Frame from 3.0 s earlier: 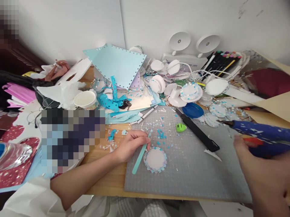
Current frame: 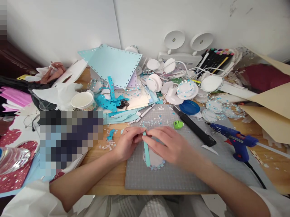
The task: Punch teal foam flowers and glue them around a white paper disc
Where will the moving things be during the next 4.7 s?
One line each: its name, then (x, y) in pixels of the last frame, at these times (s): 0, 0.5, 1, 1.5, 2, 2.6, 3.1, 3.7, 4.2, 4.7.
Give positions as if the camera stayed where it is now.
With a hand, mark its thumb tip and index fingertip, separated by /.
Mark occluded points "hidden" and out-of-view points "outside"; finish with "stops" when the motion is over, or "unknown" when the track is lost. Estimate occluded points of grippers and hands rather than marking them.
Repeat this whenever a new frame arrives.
teal tweezers: (146, 150) (177, 139) (176, 125) (167, 129) (167, 129) (167, 127) (175, 126) (175, 128) (176, 125) (172, 128)
left hand: (145, 129)/(137, 139) (149, 131)/(144, 146) (152, 151)/(141, 156) (153, 148)/(142, 153) (153, 149)/(142, 153) (153, 149)/(142, 153) (150, 153)/(138, 152) (156, 152)/(138, 154) (156, 136)/(153, 139) (153, 132)/(150, 135)
right hand: (153, 144)/(145, 138) (167, 135)/(162, 134) (172, 127)/(172, 128) (164, 131)/(164, 133) (163, 132)/(164, 133) (163, 130)/(164, 130) (166, 128)/(166, 128) (166, 128)/(166, 130) (170, 125)/(175, 128) (166, 128)/(170, 131)

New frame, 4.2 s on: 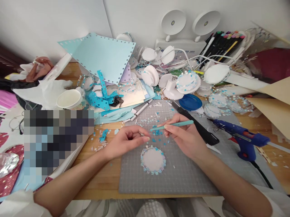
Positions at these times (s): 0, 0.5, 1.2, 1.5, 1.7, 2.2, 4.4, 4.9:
blue hot glue gun: (245, 137) (245, 137) (245, 137) (245, 137) (245, 137) (245, 137) outside (188, 126)
teal tweezers: (173, 125) (169, 129) (170, 129) (170, 130) (170, 130) (176, 127) (129, 158) (131, 157)
left hand: (150, 139)/(148, 141) (147, 134)/(144, 136) (146, 133)/(145, 135) (147, 134)/(146, 137) (147, 134)/(146, 137) (147, 133)/(147, 136) (144, 141)/(138, 152) (145, 143)/(137, 153)
right hand: (165, 126)/(171, 129) (161, 129)/(166, 132) (162, 131)/(165, 132) (162, 131)/(165, 132) (163, 131)/(166, 132) (166, 129)/(169, 129) (250, 133)/(271, 141) (181, 131)/(181, 129)

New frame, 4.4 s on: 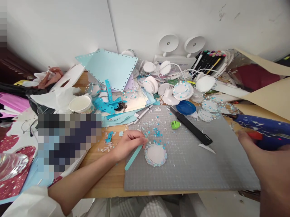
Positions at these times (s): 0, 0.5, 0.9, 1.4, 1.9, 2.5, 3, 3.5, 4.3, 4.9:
blue hot glue gun: (270, 128) (185, 127) (188, 128) (186, 129) (204, 123) (218, 130) (228, 135) stops
teal tweezers: (135, 155) (137, 154) (138, 154) (137, 155) (137, 155) (136, 155) (140, 152) (173, 137) (169, 128) (167, 129)
left hand: (148, 140)/(142, 150) (148, 142)/(142, 151) (150, 142)/(140, 152) (150, 143)/(140, 152) (149, 142)/(142, 152) (148, 140)/(144, 150) (147, 135)/(144, 145) (146, 133)/(148, 143) (150, 146)/(146, 152) (149, 148)/(145, 152)
right hand: (236, 132)/(252, 138) (179, 131)/(179, 129) (179, 134)/(180, 130) (179, 133)/(179, 128) (190, 125)/(197, 123) unknown

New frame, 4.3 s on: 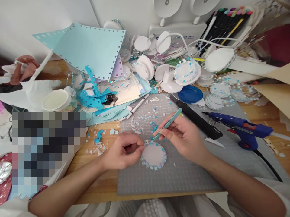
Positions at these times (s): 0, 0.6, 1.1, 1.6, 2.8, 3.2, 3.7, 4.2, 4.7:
teal tweezers: (166, 125) (164, 127) (160, 128) (184, 109) (161, 119) (167, 125) (164, 129) stops
left hand: (144, 147)/(139, 154) (142, 149)/(138, 155) (143, 149)/(139, 155) (145, 148)/(141, 156) (136, 131)/(137, 148) (138, 132)/(139, 132) (140, 134)/(138, 138) (138, 133)/(139, 135) (139, 135)/(139, 137)
right hand: (160, 129)/(162, 129) (157, 129)/(160, 128) (155, 127)/(158, 129) (174, 109)/(178, 105) (154, 118)/(156, 120) (159, 126)/(165, 126) (157, 131)/(164, 131) (159, 126)/(166, 126) (159, 127)/(165, 128)

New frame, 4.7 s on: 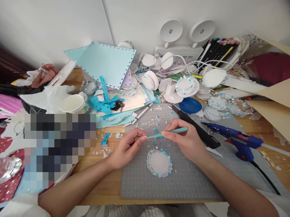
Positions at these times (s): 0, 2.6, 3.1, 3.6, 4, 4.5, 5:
blue hot glue gun: (240, 139) (240, 139) (240, 139) (240, 139) (240, 139) (222, 132) (206, 125)
teal tweezers: (169, 133) (142, 193) (139, 189) (80, 186) (97, 179) (132, 159) (134, 161)
left hand: (145, 138)/(144, 141) (146, 162)/(147, 181) (146, 161)/(145, 180) (87, 157)/(84, 171) (104, 150)/(105, 168) (143, 142)/(138, 154) (144, 145)/(139, 157)

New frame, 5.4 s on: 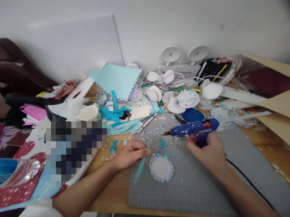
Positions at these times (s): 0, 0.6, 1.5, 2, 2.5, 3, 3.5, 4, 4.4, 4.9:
blue hot glue gun: (197, 129) (186, 136) (186, 136) (189, 138) (264, 141) (248, 148) (253, 149) (261, 151) stops
teal tweezers: (141, 165) (143, 165) (143, 165) (144, 165) (143, 167) (144, 166) (144, 166) (145, 163) (142, 160) (189, 128)
left hand: (151, 150)/(145, 164) (152, 153)/(146, 167) (153, 154)/(146, 167) (153, 154)/(146, 167) (152, 151)/(147, 165) (151, 149)/(149, 163) (151, 149)/(150, 163) (148, 144)/(150, 159) (144, 140)/(135, 154) (153, 152)/(148, 160)
right hand: (187, 136)/(195, 139) (182, 141)/(189, 144) (182, 141)/(189, 145) (184, 140)/(190, 142) (245, 145)/(261, 152) (239, 155)/(256, 168) unknown

